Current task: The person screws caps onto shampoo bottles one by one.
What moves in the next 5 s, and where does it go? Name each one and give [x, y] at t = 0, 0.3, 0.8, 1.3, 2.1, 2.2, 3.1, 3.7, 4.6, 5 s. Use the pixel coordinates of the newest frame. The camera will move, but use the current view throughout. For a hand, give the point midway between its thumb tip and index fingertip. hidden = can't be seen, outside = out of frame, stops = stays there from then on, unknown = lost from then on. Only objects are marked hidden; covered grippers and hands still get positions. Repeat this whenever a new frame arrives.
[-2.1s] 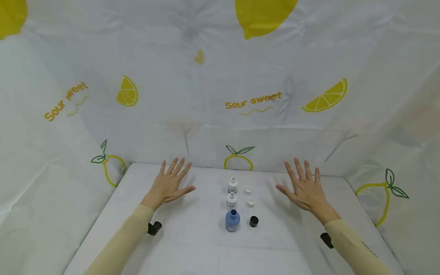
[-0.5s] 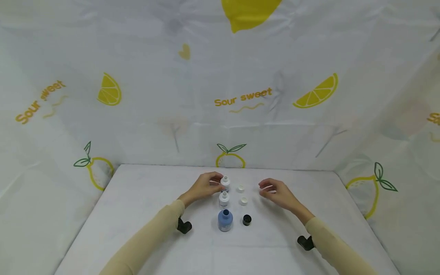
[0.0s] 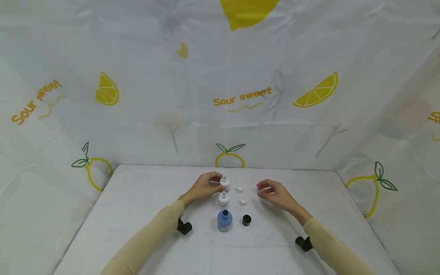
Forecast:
small white shampoo bottle: [225, 184] [224, 183] [218, 181] [215, 180] [217, 178] [219, 178] [224, 179] stops
white bottle cap: [240, 189] [240, 189] [240, 189] [240, 187] [241, 178] [240, 177] [234, 175] [231, 172] stops
left hand: [230, 185] [229, 183] [223, 179] [220, 178] [223, 176] [224, 176] [231, 179] stops
right hand: [263, 192] [259, 191] [252, 188] [247, 189] [245, 182] [244, 180] [238, 176] [235, 173] stops

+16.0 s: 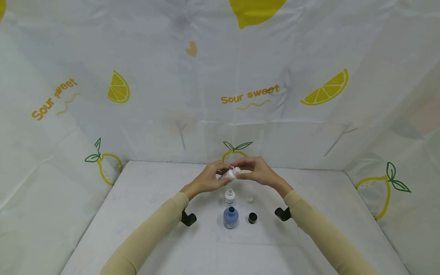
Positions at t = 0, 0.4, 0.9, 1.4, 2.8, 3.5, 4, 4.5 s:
left hand: [237, 176] [238, 176] [238, 176] [238, 176] [239, 181] [236, 181] [229, 192] [235, 199]
right hand: [239, 172] [239, 173] [240, 172] [240, 171] [250, 174] [254, 180] [255, 188] [256, 194]

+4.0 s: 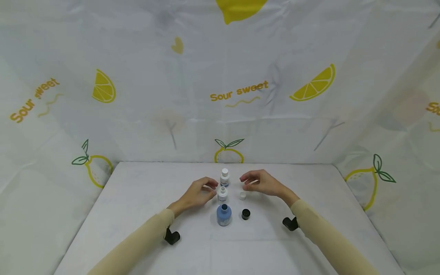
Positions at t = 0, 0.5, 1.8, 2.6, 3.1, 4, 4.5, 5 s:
white bottle cap: [243, 196] [243, 196] [242, 195] [238, 184] [234, 187] stops
left hand: [221, 189] [228, 196] [225, 192] [228, 192] stops
right hand: [247, 185] [249, 191] [247, 197] [242, 188] [237, 189] [235, 189] stops

